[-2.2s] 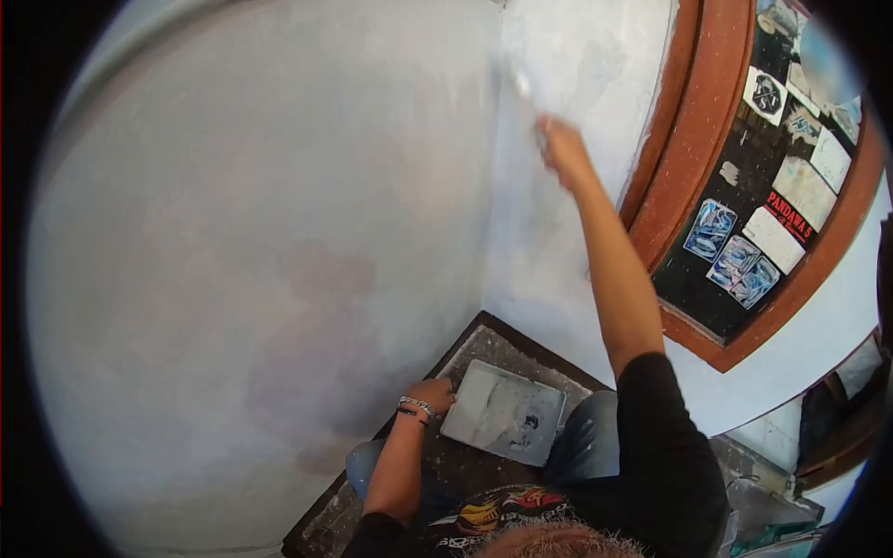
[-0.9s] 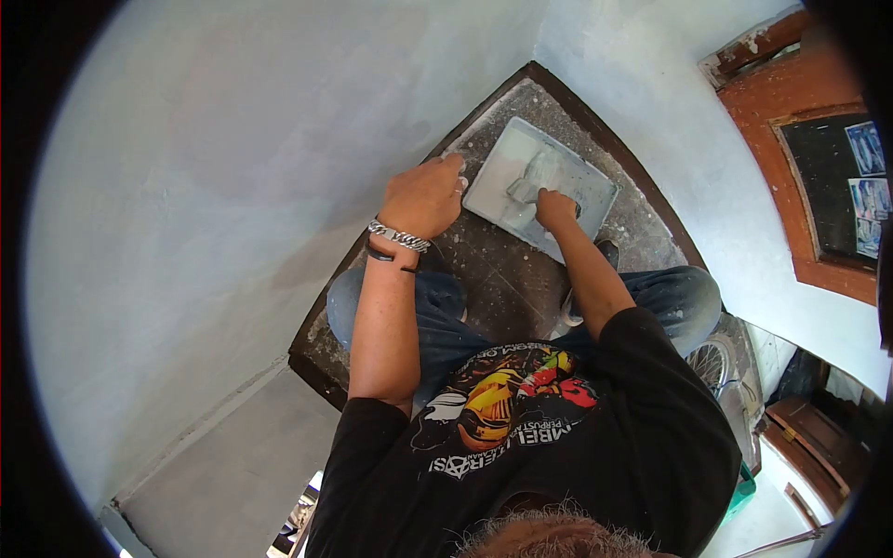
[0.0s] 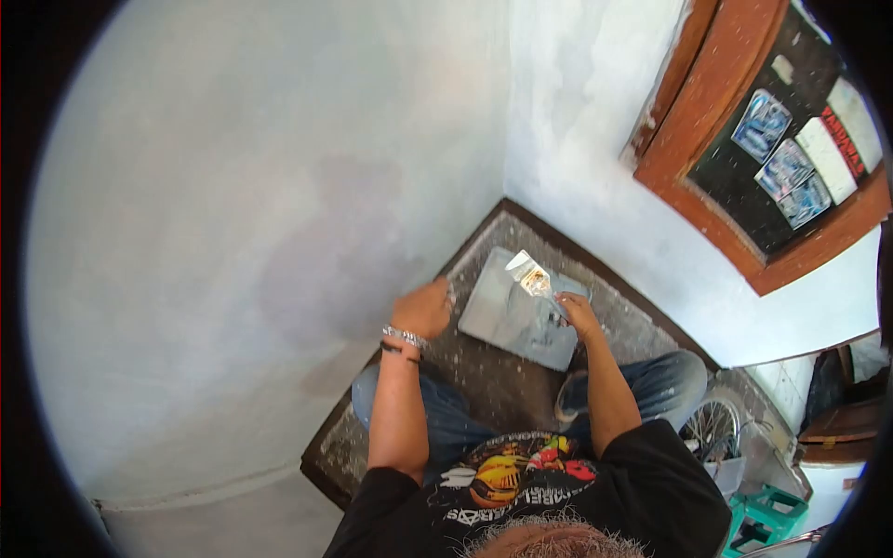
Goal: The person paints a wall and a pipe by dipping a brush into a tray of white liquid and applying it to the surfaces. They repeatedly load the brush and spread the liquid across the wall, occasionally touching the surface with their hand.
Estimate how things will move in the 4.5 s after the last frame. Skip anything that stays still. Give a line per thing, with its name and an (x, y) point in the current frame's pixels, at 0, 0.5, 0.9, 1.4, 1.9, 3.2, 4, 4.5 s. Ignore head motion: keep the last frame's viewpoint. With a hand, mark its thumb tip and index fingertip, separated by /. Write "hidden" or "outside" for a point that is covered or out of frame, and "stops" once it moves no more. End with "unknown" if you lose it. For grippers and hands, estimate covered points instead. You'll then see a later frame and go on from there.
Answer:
paintbrush with gray handle: (539, 285) outside outside outside outside outside outside outside
left hand: (449, 300)/(442, 291) (439, 304)/(432, 296) (431, 322)/(424, 311) (413, 331)/(407, 323) (420, 331)/(416, 324) (430, 329)/(422, 319) stops
right hand: (558, 292)/(552, 300) outside outside outside (530, 4)/(534, 1) outside outside outside

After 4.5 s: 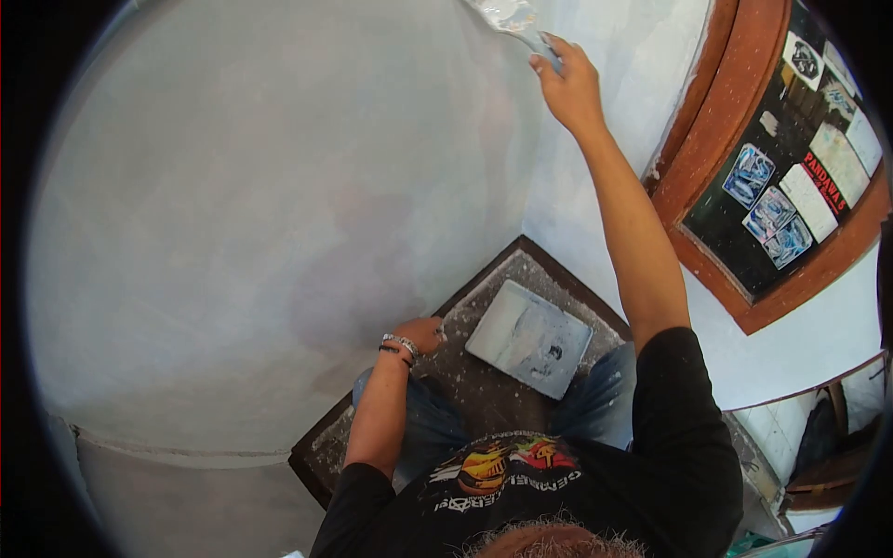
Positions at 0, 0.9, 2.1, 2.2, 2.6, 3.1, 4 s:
paintbrush with gray handle: (519, 24) (530, 105) (546, 11) (559, 21) (548, 49) (562, 52) (562, 116)
left hand: (443, 339)/(438, 330) (438, 344)/(430, 337) (458, 319)/(451, 313) (460, 318)/(453, 312) (458, 323)/(450, 316) (466, 322)/(457, 316) (456, 339)/(451, 329)
right hand: (534, 62)/(540, 41) (546, 135)/(549, 125) (566, 33)/(551, 36) (579, 34)/(565, 35) (561, 84)/(565, 67) (587, 53)/(583, 47) (578, 139)/(582, 131)

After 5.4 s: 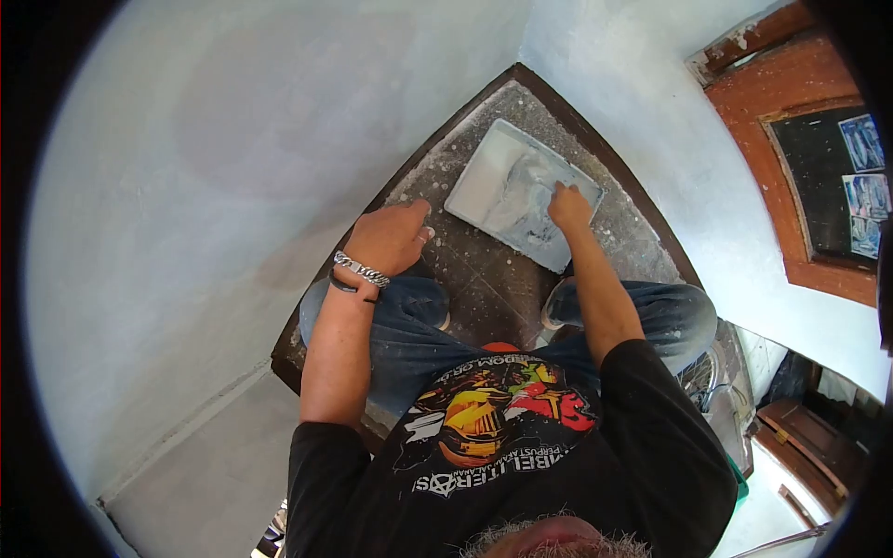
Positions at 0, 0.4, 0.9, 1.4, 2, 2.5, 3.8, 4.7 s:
paintbrush with gray handle: (544, 183) (524, 211) (509, 207) (538, 221) outside outside outside (547, 23)
left hand: (425, 231)/(416, 216) (427, 236)/(418, 224) (418, 231)/(413, 213) (439, 225)/(431, 209) (432, 227)/(425, 204) (434, 224)/(426, 207) (439, 229)/(427, 214) (444, 222)/(439, 203)
right hand: (557, 196)/(557, 186) (527, 236)/(527, 228) (524, 225)/(520, 217) (556, 227)/(555, 230) (614, 23)/(620, 29) outside (595, 1)/(595, 10) (558, 40)/(564, 46)

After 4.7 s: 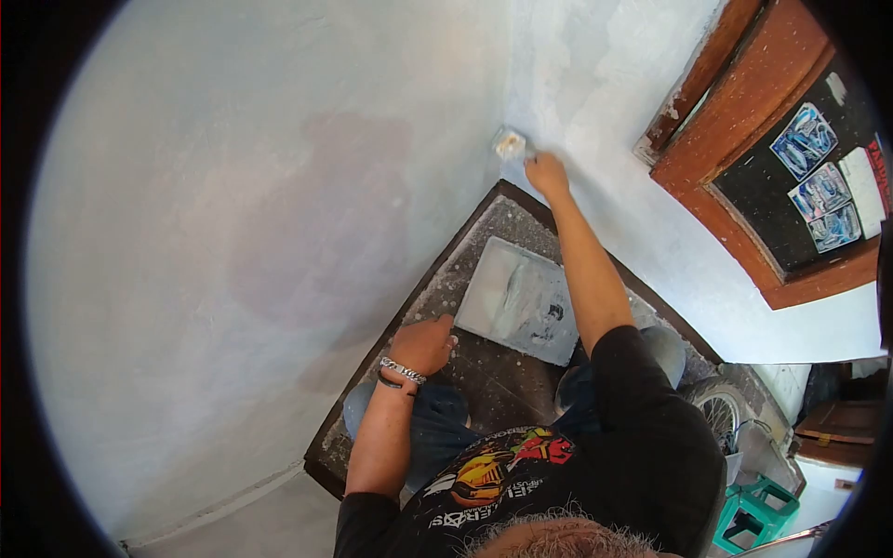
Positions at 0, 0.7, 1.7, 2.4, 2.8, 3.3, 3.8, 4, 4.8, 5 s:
paintbrush with gray handle: (515, 146) outside (474, 156) (432, 195) outside (417, 32) (537, 313) (536, 313) (535, 310) (540, 321)
left hand: (451, 341)/(445, 326) (451, 342)/(443, 332) (443, 346)/(436, 334) (430, 361)/(425, 349) (418, 363)/(409, 353) (420, 359)/(417, 350) (452, 357)/(443, 341) (594, 517)/(587, 501) outside outside
right hand: (527, 162)/(533, 164) outside (502, 190)/(494, 162) (471, 214)/(455, 190) outside (490, 89)/(473, 38) (550, 333)/(558, 319) (545, 322)/(547, 309) (549, 325)/(555, 321) (558, 332)/(565, 329)

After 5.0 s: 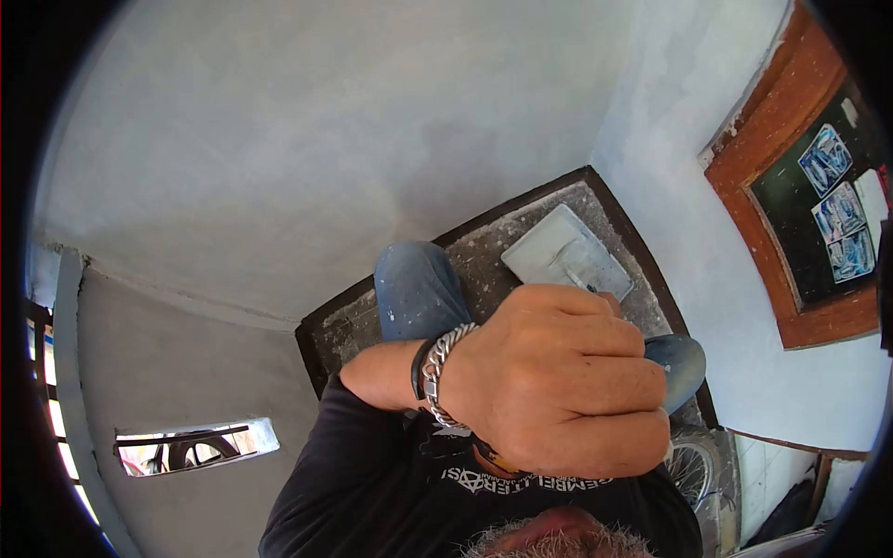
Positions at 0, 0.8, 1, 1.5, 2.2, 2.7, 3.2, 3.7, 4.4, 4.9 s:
paintbrush with gray handle: (576, 279) (581, 268) (587, 281) (571, 259) (572, 262) (579, 251) (554, 275) (568, 281) (509, 135) (420, 121)
left hand: (637, 433)/(648, 415) (577, 328)/(565, 303) (553, 344)/(560, 318) (484, 228)/(476, 208) (501, 216)/(501, 191) (497, 207)/(498, 184) (499, 203)/(500, 181) (478, 204)/(474, 187) (479, 283)/(475, 266) (466, 282)/(464, 264)
right hand: (588, 293)/(595, 299) (587, 279)/(591, 283) (592, 294)/(597, 298) (578, 266)/(585, 267) (580, 270)/(587, 268) (587, 252)/(593, 252) (562, 281)/(568, 282) (584, 290)/(582, 300) (526, 176)/(530, 167) (439, 162)/(446, 141)

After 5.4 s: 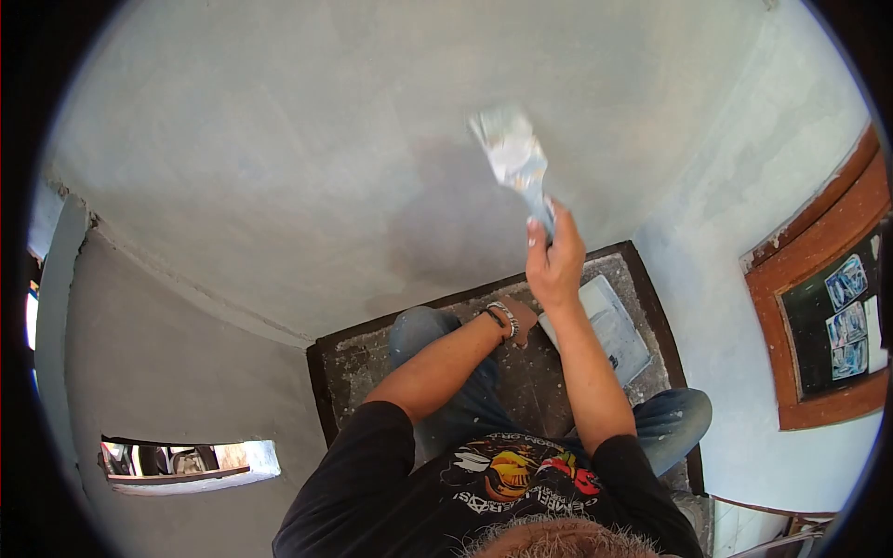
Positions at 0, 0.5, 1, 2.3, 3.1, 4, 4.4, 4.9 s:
paintbrush with gray handle: (522, 167) (597, 162) (610, 126) (498, 113) (554, 110) (614, 346) (593, 328) (594, 342)
left hand: (520, 342)/(520, 323) (517, 351)/(518, 330) (523, 351)/(523, 328) (521, 344)/(520, 326) (520, 352)/(518, 333) (572, 409)/(574, 394) (574, 401)/(579, 389) (579, 406)/(586, 395)
right hand: (537, 220)/(543, 199) (600, 212)/(608, 197) (614, 179)/(620, 164) (524, 182)/(519, 140) (560, 180)/(568, 136) (615, 362)/(620, 353) (596, 346)/(596, 336) (599, 353)/(599, 351)

